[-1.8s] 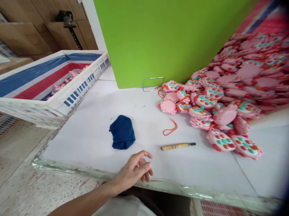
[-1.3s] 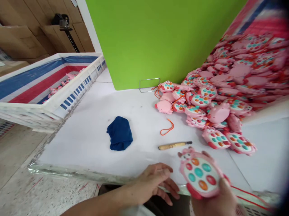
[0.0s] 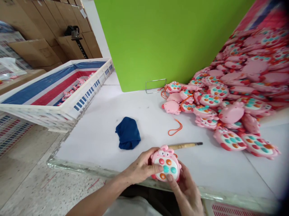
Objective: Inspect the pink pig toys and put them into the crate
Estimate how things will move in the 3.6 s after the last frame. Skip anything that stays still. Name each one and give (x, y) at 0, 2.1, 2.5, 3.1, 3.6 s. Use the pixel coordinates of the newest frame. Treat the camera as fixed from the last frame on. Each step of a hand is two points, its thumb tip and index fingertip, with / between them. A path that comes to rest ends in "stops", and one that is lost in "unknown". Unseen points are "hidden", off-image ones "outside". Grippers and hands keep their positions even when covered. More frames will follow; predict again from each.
pink pig toy with colored buttons: (165, 165) (165, 179) (198, 172) (171, 168) (169, 168)
left hand: (167, 169)/(167, 151) (167, 175)/(167, 161) (159, 161)/(160, 160) (169, 160)/(168, 154) (167, 162)/(166, 153)
right hand: (170, 170)/(173, 158) (163, 178)/(166, 158) (194, 174)/(198, 156) (175, 178)/(184, 161) (171, 175)/(177, 162)

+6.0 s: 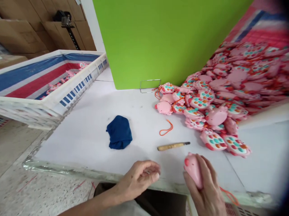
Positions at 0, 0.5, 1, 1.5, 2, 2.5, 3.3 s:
pink pig toy with colored buttons: (194, 170) (166, 163) (159, 168) (157, 168) (156, 168) (159, 169) (155, 171)
left hand: (161, 174)/(162, 169) (171, 171)/(167, 150) (163, 176)/(162, 152) (164, 185)/(160, 150) (159, 183)/(158, 151) (155, 161)/(159, 152) (156, 178)/(155, 155)
right hand: (187, 172)/(195, 154) (174, 178)/(174, 164) unknown

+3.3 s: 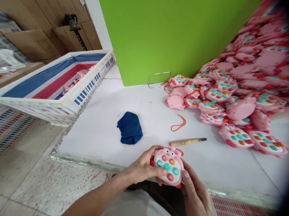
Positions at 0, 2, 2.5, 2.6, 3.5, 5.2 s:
pink pig toy with colored buttons: (236, 136) (237, 135) (217, 146) (197, 144) (162, 150) (64, 72)
right hand: (181, 169)/(177, 158) (228, 137)/(245, 126) (202, 146)/(221, 133) (184, 145)/(206, 131) (169, 151)/(168, 147) (254, 133)/outside

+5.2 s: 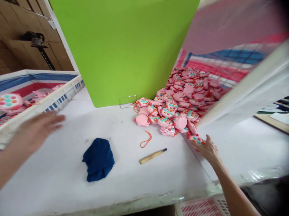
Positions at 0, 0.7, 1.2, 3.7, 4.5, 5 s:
pink pig toy with colored buttons: (197, 142) (130, 156) (118, 143) outside hidden hidden
pink pig toy with colored buttons: (142, 120) (142, 120) (142, 120) (142, 120) (132, 135) (125, 133)
left hand: (68, 118)/(70, 117) (131, 155)/(131, 148) (122, 149)/(119, 137) outside/(14, 116) (127, 137)/(127, 127) (117, 126)/(122, 128)
right hand: (191, 138)/(206, 136) (131, 160)/(139, 138) (127, 136)/(122, 135) (139, 137)/(143, 133) (130, 121)/(131, 125) (133, 125)/(130, 125)

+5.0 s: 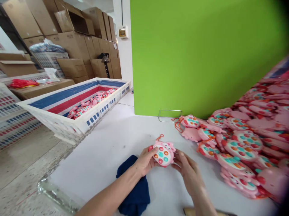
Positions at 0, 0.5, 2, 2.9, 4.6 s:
pink pig toy with colored buttons: (275, 182) (275, 182) hidden (165, 157) hidden
left hand: (160, 147)/(164, 149) (169, 164)/(164, 149) (154, 146)/(152, 144) (166, 157)/(164, 152) unknown
right hand: (181, 152)/(174, 149) (171, 158)/(168, 149) unknown

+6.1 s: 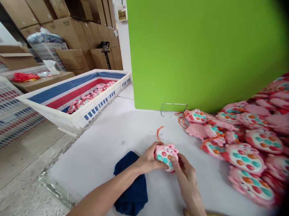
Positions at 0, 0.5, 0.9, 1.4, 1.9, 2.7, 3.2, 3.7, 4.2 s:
pink pig toy with colored buttons: (244, 158) (244, 158) (244, 158) (242, 155) (164, 154) (167, 155) stops
left hand: (170, 171)/(165, 146) (167, 158)/(166, 147) (164, 151)/(164, 147) (121, 113)/(125, 114) (164, 154)/(163, 144) (165, 157)/(166, 146) (163, 156)/(166, 148) (163, 154)/(164, 147) (165, 164)/(165, 147)
right hand: (172, 155)/(170, 152) (169, 159)/(171, 149) (173, 157)/(173, 148) (229, 154)/(247, 145) (170, 159)/(178, 145) (169, 161)/(173, 149) (171, 160)/(171, 150) (168, 161)/(171, 149) (171, 160)/(171, 150)

